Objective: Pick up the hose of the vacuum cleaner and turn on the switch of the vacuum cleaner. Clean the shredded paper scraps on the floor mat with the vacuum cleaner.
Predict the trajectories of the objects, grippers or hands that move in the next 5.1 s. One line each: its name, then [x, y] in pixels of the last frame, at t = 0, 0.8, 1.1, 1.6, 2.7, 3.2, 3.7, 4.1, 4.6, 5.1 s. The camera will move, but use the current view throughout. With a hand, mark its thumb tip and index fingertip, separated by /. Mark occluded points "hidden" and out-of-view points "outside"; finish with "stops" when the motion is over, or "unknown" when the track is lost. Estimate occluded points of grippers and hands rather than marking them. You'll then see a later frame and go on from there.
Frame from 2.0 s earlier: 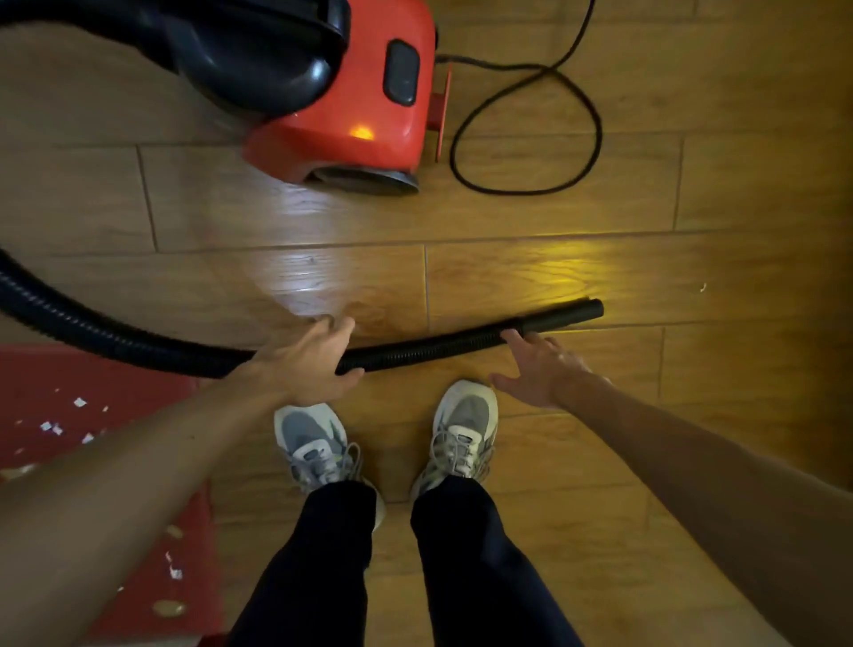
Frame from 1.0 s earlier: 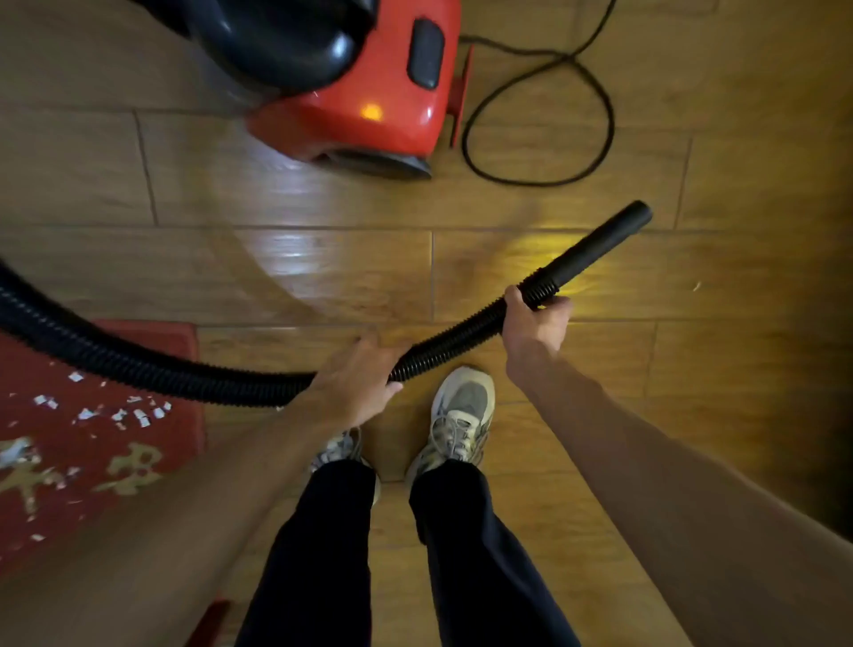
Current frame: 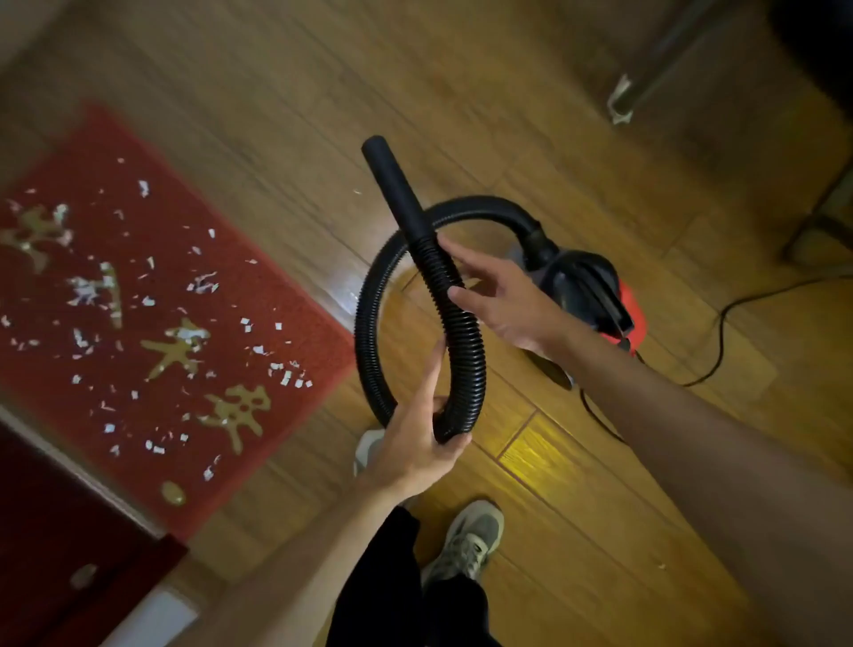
black ribbed vacuum hose: [464, 394] [310, 432] [344, 441] [408, 409] [520, 361] [499, 356] [392, 375] [353, 420] [345, 464] [329, 473]
left hand: [481, 426]/[443, 336] [351, 435]/[276, 378] [383, 440]/[314, 394] [443, 413]/[379, 371] [525, 373]/[469, 332] [514, 377]/[457, 336] [430, 382]/[371, 344] [395, 411]/[325, 383] [379, 451]/[315, 433] [360, 461]/[298, 440]
right hand: [447, 289]/[439, 236] [277, 373]/[262, 338] [306, 396]/[289, 368] [385, 363]/[393, 347] [580, 349]/[625, 339] [563, 362]/[588, 360] [357, 340]/[345, 332] [323, 396]/[305, 374] [322, 426]/[306, 421] [309, 433]/[293, 420]

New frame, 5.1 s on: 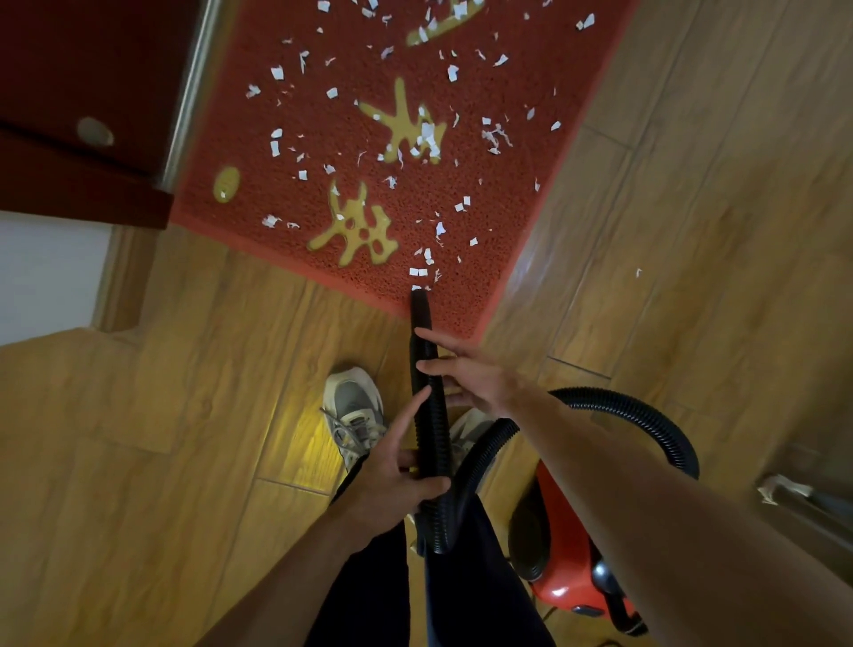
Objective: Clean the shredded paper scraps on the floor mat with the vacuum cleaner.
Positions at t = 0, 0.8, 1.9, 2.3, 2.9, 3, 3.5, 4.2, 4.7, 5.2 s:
black ribbed vacuum hose: [435, 464] [416, 448] [427, 455] [422, 446] [430, 464] [424, 460] [431, 461] [424, 462] [415, 457] [422, 447]
left hand: [451, 481]/[434, 387] [433, 469]/[422, 372] [442, 476]/[433, 379] [437, 466]/[425, 372] [445, 486]/[436, 392] [440, 483]/[429, 388] [446, 481]/[438, 386] [440, 482]/[428, 389] [428, 474]/[415, 382] [434, 468]/[423, 375]

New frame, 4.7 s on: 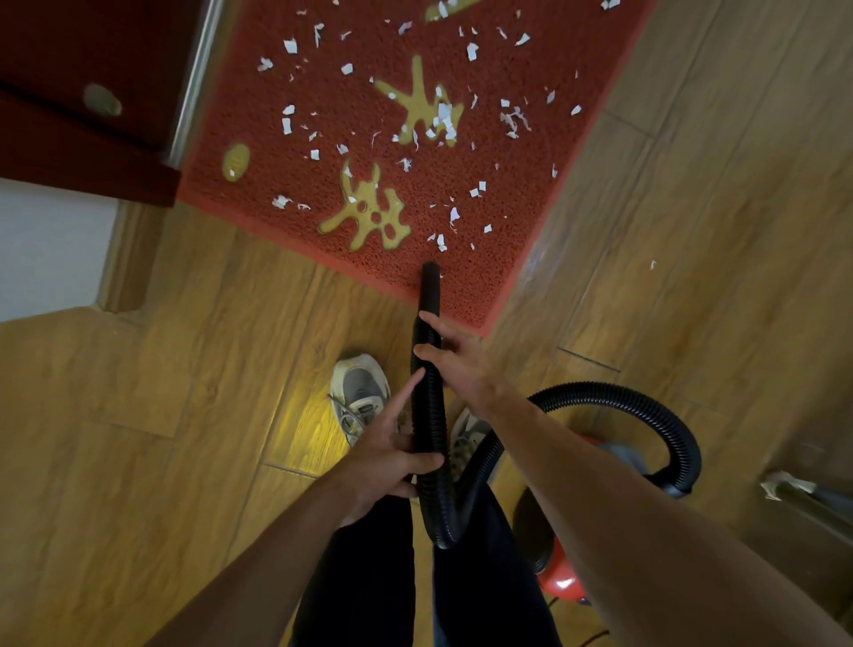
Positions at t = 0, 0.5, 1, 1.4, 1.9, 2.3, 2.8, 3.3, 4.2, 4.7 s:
black ribbed vacuum hose: [431, 444] [438, 434] [457, 444] [464, 429] [460, 440] [453, 432] [455, 440] [461, 419] [450, 401] [489, 395]
left hand: [445, 462]/[432, 368] [453, 456]/[441, 361] [474, 461]/[456, 368] [485, 442]/[461, 352] [477, 457]/[463, 365] [469, 449]/[451, 360] [470, 457]/[459, 366] [474, 435]/[464, 346] [465, 414]/[446, 325] [508, 410]/[501, 320]
right hand: [418, 347]/[419, 314] [428, 341]/[431, 308] [439, 349]/[436, 319] [443, 335]/[440, 304] [446, 345]/[447, 314] [433, 342]/[433, 309] [442, 348]/[445, 314] [451, 326]/[453, 294] [433, 309]/[431, 279] [484, 308]/[478, 278]

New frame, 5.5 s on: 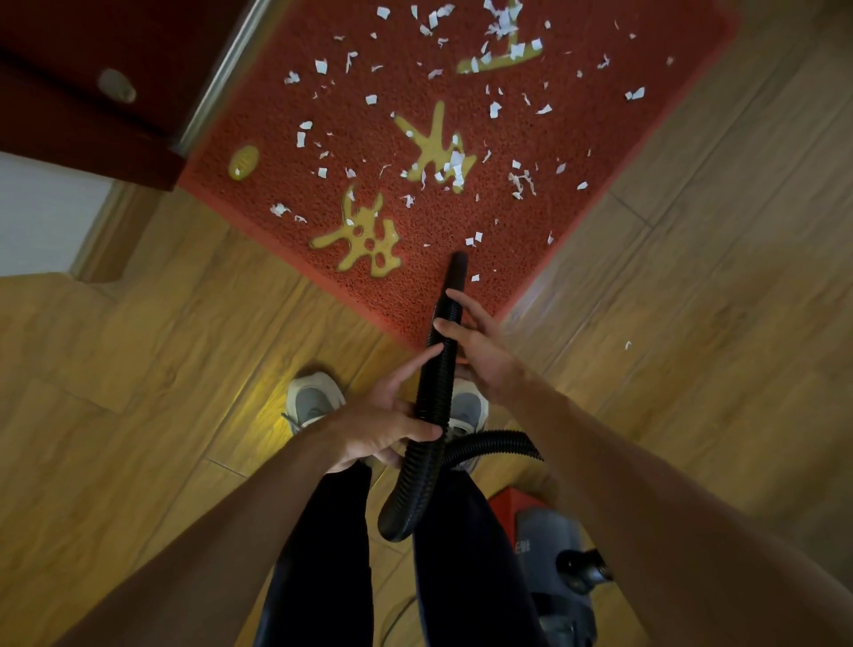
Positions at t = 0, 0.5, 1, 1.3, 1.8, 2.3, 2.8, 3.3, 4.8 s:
black ribbed vacuum hose: [431, 416] [411, 417] [458, 419] [458, 406] [464, 404] [429, 391] [450, 369] [383, 362] [333, 353]
left hand: [439, 435]/[447, 344] [419, 438]/[421, 348] [468, 441]/[484, 357] [470, 426]/[484, 342] [477, 422]/[488, 338] [439, 408]/[449, 323] [461, 383]/[470, 303] [388, 376]/[383, 295] [332, 369]/[319, 278]
right hand: [434, 324]/[440, 295] [408, 326]/[414, 293] [474, 337]/[482, 308] [470, 322]/[478, 294] [477, 319]/[486, 293] [438, 304]/[447, 272] [461, 285]/[472, 255] [380, 273]/[388, 237] [319, 263]/[328, 226]

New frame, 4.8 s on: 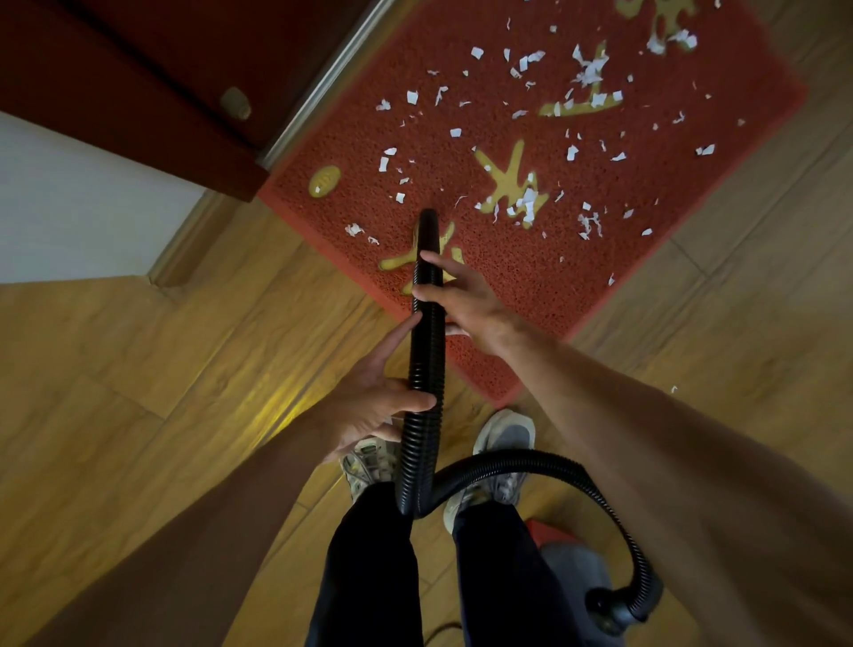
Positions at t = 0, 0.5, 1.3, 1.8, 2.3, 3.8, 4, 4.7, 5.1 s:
black ribbed vacuum hose: [425, 384] [383, 413] [329, 369] [325, 357] [374, 371] [388, 339] [401, 328] [418, 311] [397, 307]
left hand: [435, 404]/[425, 311] [391, 438]/[381, 342] [337, 389]/[318, 296] [327, 377]/[314, 289] [380, 391]/[380, 300] [402, 355]/[388, 268] [414, 343]/[404, 259] [433, 324]/[421, 237] [409, 316]/[403, 231]
right hand: [413, 292]/[419, 255] [366, 322]/[370, 284] [306, 278]/[307, 241] [301, 267]/[304, 228] [374, 279]/[383, 249] [378, 250]/[384, 219] [394, 240]/[401, 209] [404, 228]/[408, 199] [393, 216]/[401, 184]

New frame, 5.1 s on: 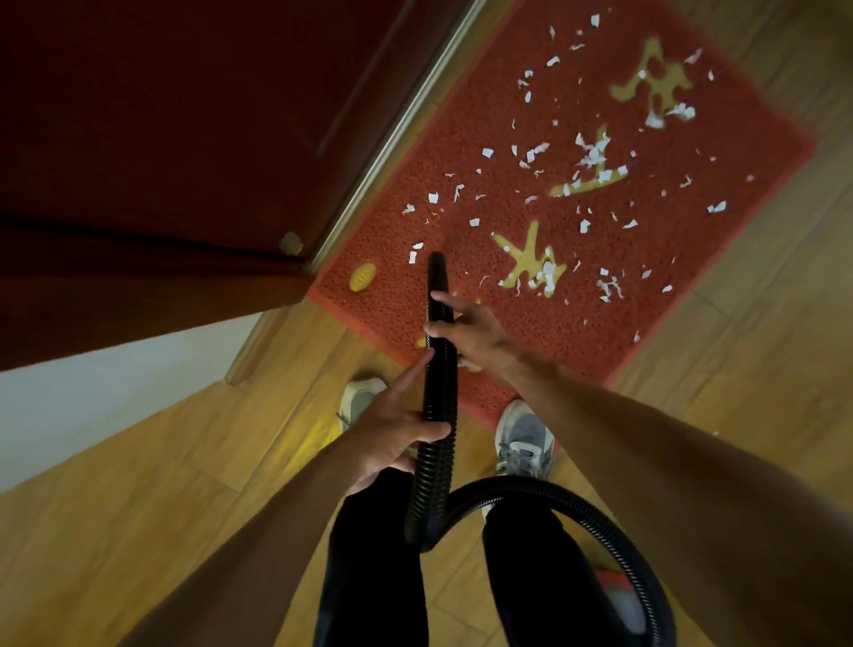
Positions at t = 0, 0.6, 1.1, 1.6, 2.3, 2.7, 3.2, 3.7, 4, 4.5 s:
black ribbed vacuum hose: [439, 412] [411, 417] [426, 418] [443, 414] [427, 433] [464, 406] [500, 412] [497, 383] [483, 402] [476, 400]
left hand: [451, 430]/[438, 350] [419, 436]/[410, 354] [433, 437]/[435, 357] [451, 433]/[456, 356] [437, 452]/[435, 368] [476, 423]/[477, 349] [519, 429]/[524, 354] [514, 398]/[514, 325] [499, 418]/[498, 340] [490, 415]/[490, 340]
right hand: [427, 328]/[431, 293] [401, 335]/[407, 302] [427, 339]/[436, 308] [451, 336]/[462, 305] [421, 348]/[427, 314] [471, 326]/[481, 296] [514, 336]/[525, 307] [504, 307]/[512, 277] [488, 323]/[497, 293] [485, 322]/[496, 292]

